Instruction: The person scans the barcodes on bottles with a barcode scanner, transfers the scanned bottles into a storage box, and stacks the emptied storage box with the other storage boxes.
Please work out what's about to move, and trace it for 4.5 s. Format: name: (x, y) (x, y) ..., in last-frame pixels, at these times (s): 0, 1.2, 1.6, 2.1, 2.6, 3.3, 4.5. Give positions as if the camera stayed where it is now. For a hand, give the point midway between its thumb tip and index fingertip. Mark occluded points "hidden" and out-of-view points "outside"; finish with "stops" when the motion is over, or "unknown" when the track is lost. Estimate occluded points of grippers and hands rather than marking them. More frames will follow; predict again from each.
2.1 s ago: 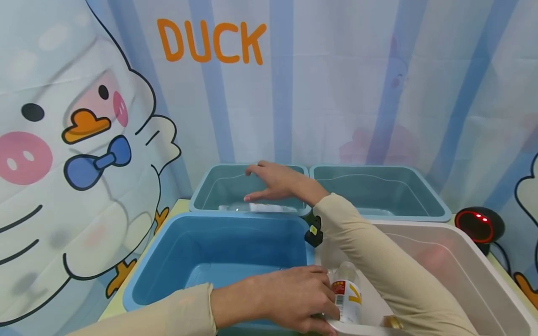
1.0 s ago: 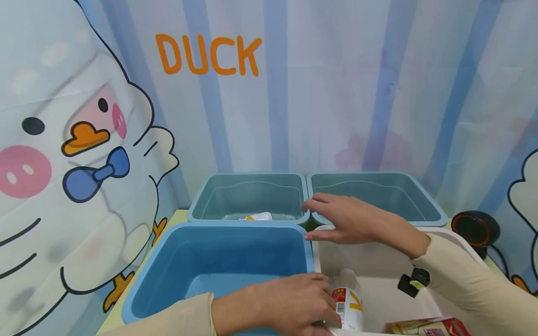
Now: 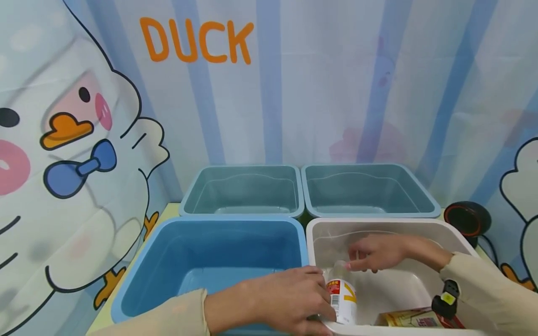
right hand: (342, 261) (334, 269) (334, 269) (334, 269) (335, 266) (332, 265) (332, 261)

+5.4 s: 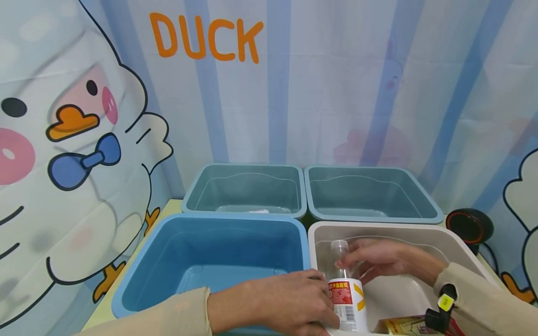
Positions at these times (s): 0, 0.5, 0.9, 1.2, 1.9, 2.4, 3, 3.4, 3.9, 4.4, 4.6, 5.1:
clear bottle with white and yellow label: (346, 292) (349, 279) (357, 268) (360, 258) (383, 230) (401, 230) (409, 231) (431, 234) (443, 231) (452, 222) (461, 221) (469, 213)
right hand: (331, 254) (333, 237) (337, 230) (344, 220) (369, 200) (382, 200) (395, 203) (403, 200) (419, 195) (433, 189) (438, 187) (440, 181)

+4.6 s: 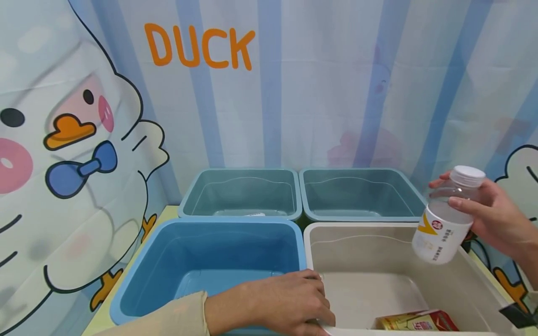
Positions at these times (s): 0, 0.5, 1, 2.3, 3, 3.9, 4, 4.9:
clear bottle with white and yellow label: (447, 217) (454, 209) (470, 192) (475, 202) (467, 212) (465, 217) (465, 216) (469, 196)
right hand: (427, 185) (429, 179) (445, 162) (453, 172) (448, 181) (444, 189) (445, 189) (443, 166)

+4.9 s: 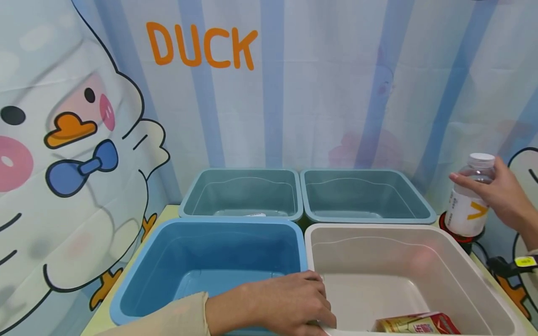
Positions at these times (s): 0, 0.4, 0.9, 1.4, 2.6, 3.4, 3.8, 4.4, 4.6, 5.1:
clear bottle with white and yellow label: (470, 196) (457, 182) (411, 172) (361, 172) (277, 185) (255, 192) (253, 197) (243, 213) stops
right hand: (444, 166) (432, 157) (387, 151) (336, 155) (252, 182) (234, 191) (233, 194) (246, 189) (258, 187) (297, 201)

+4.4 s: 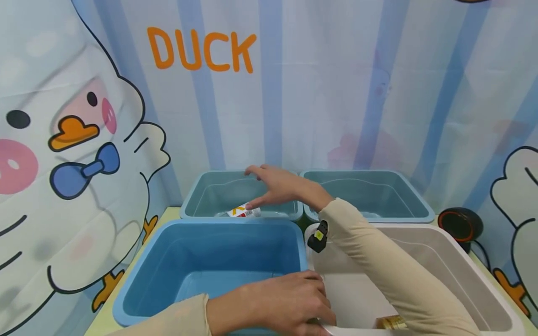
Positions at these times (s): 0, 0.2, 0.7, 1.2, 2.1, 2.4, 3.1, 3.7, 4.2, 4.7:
tea bottle with red and gold label: (393, 323) (393, 323) (393, 323) (393, 323) (393, 323) (393, 323) (400, 317) (398, 314) (394, 300) (377, 268)
right hand: (246, 190) (258, 188) (296, 201) (330, 232) (362, 291) (367, 303) (369, 315) (368, 308) (357, 293) (345, 253)

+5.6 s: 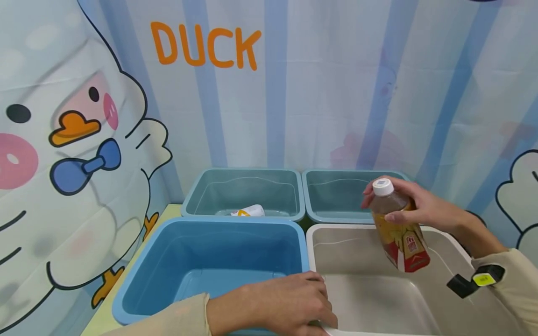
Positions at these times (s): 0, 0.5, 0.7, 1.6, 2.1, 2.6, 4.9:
tea bottle with red and gold label: (399, 228) (416, 213) (417, 211) (433, 203) (455, 199) (468, 195) (483, 217)
right hand: (367, 201) (387, 186) (390, 180) (412, 168) (433, 164) (448, 165) (476, 186)

